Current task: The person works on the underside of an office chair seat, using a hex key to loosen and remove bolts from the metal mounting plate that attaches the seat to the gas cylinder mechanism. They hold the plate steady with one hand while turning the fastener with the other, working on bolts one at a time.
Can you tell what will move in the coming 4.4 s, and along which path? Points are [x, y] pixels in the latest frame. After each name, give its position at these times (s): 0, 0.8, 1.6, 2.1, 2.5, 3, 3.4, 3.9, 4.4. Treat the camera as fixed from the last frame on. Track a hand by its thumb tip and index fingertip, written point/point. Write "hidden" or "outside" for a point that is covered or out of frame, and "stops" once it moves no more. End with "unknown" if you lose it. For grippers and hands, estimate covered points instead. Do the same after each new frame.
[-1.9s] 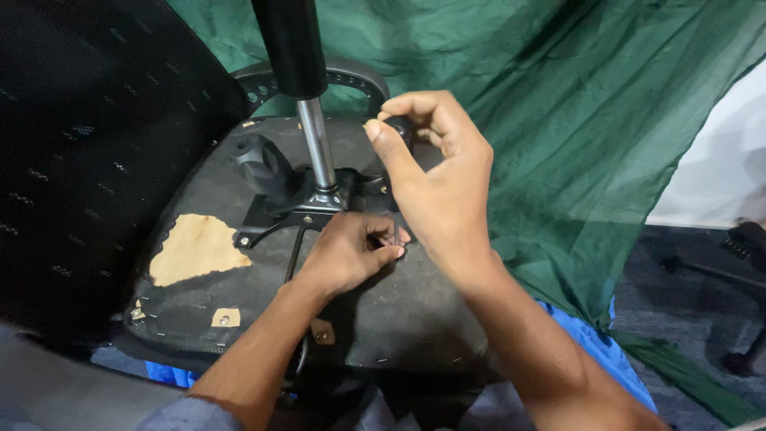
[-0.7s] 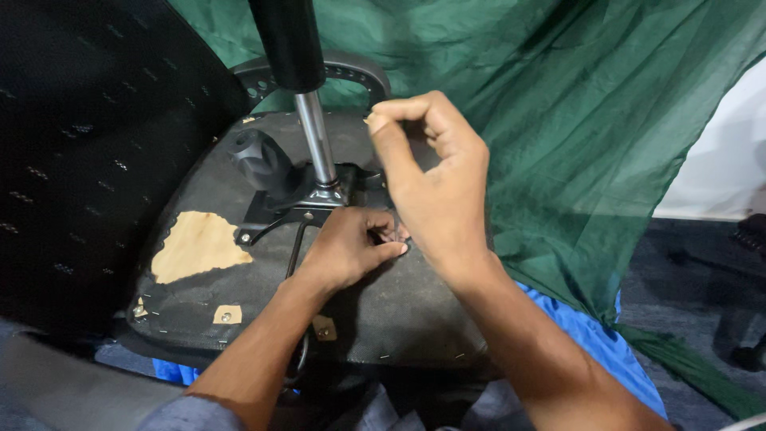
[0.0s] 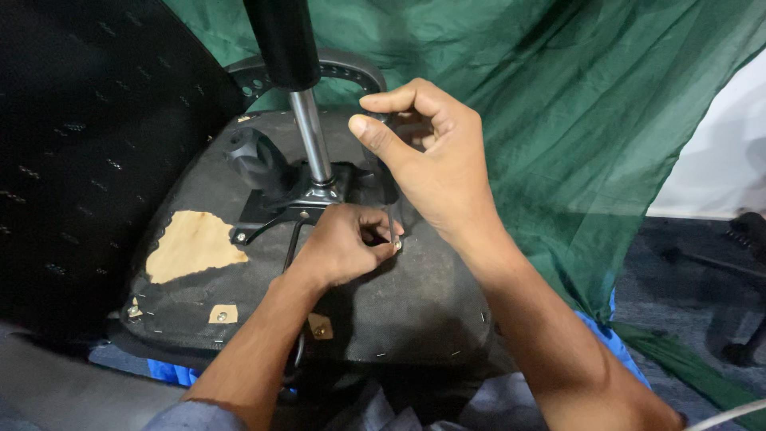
black-handled screwdriver: [384, 177] [384, 174] [374, 134] [380, 142] [377, 171] [386, 132] [379, 128] [378, 138] [374, 137]
left hand: [391, 249]/[384, 247] [395, 247]/[392, 239] [395, 245]/[389, 242] [400, 245]/[394, 238] [397, 245]/[387, 240] [400, 246]/[392, 241] [401, 246]/[393, 237] stops
right hand: [356, 125]/[363, 108] [359, 124]/[362, 112] [342, 135]/[360, 122] [346, 138]/[354, 125] [363, 121]/[367, 121] [358, 124]/[365, 122] [356, 129]/[362, 112] [351, 125]/[361, 123] [342, 120]/[351, 117]

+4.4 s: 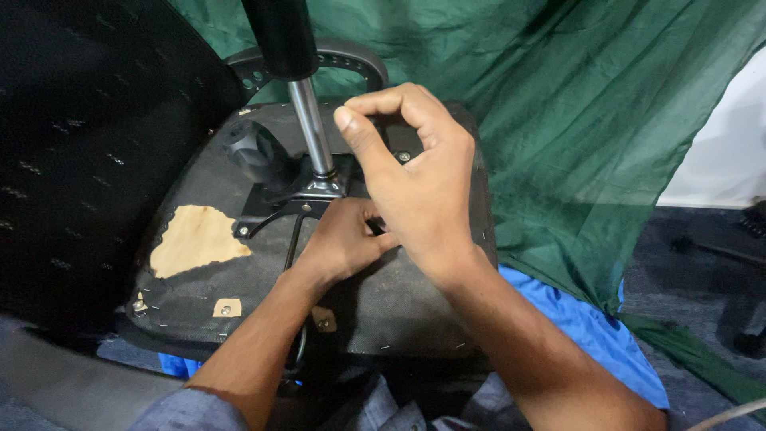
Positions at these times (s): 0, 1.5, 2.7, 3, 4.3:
black-handled screwdriver: [376, 129] [394, 121] [392, 125] [389, 125] [384, 125]
right hand: [343, 113]/[352, 110] [370, 108]/[376, 102] [361, 109]/[365, 111] [361, 114]/[367, 111] [358, 114]/[363, 109]

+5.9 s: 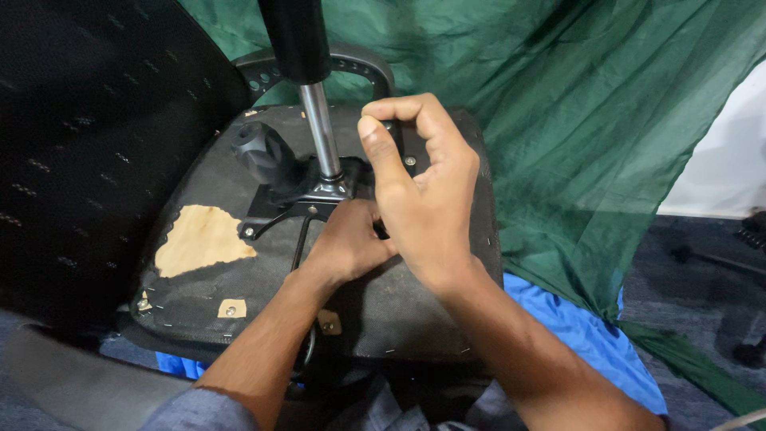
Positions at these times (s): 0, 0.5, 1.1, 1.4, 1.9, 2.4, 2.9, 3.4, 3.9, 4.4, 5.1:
black-handled screwdriver: [394, 132] [407, 122] [394, 129] [394, 132] [400, 126] [400, 128] [401, 130] [396, 147] [407, 147] [398, 145] [407, 128]
left hand: [407, 242]/[397, 233] [409, 241]/[401, 233] [403, 243]/[397, 233] [403, 242]/[400, 232] [408, 243]/[402, 234] [407, 243]/[402, 233] [404, 246]/[401, 237] [409, 251]/[403, 240] [409, 254]/[404, 247] stops
right hand: [367, 126]/[372, 121] [383, 114]/[385, 110] [367, 116]/[370, 110] [360, 113]/[372, 108] [371, 112]/[382, 103] [372, 115]/[383, 107] [374, 114]/[389, 110] [363, 130]/[386, 128] [376, 125]/[398, 123] [363, 130]/[384, 123] [386, 118]/[396, 112]

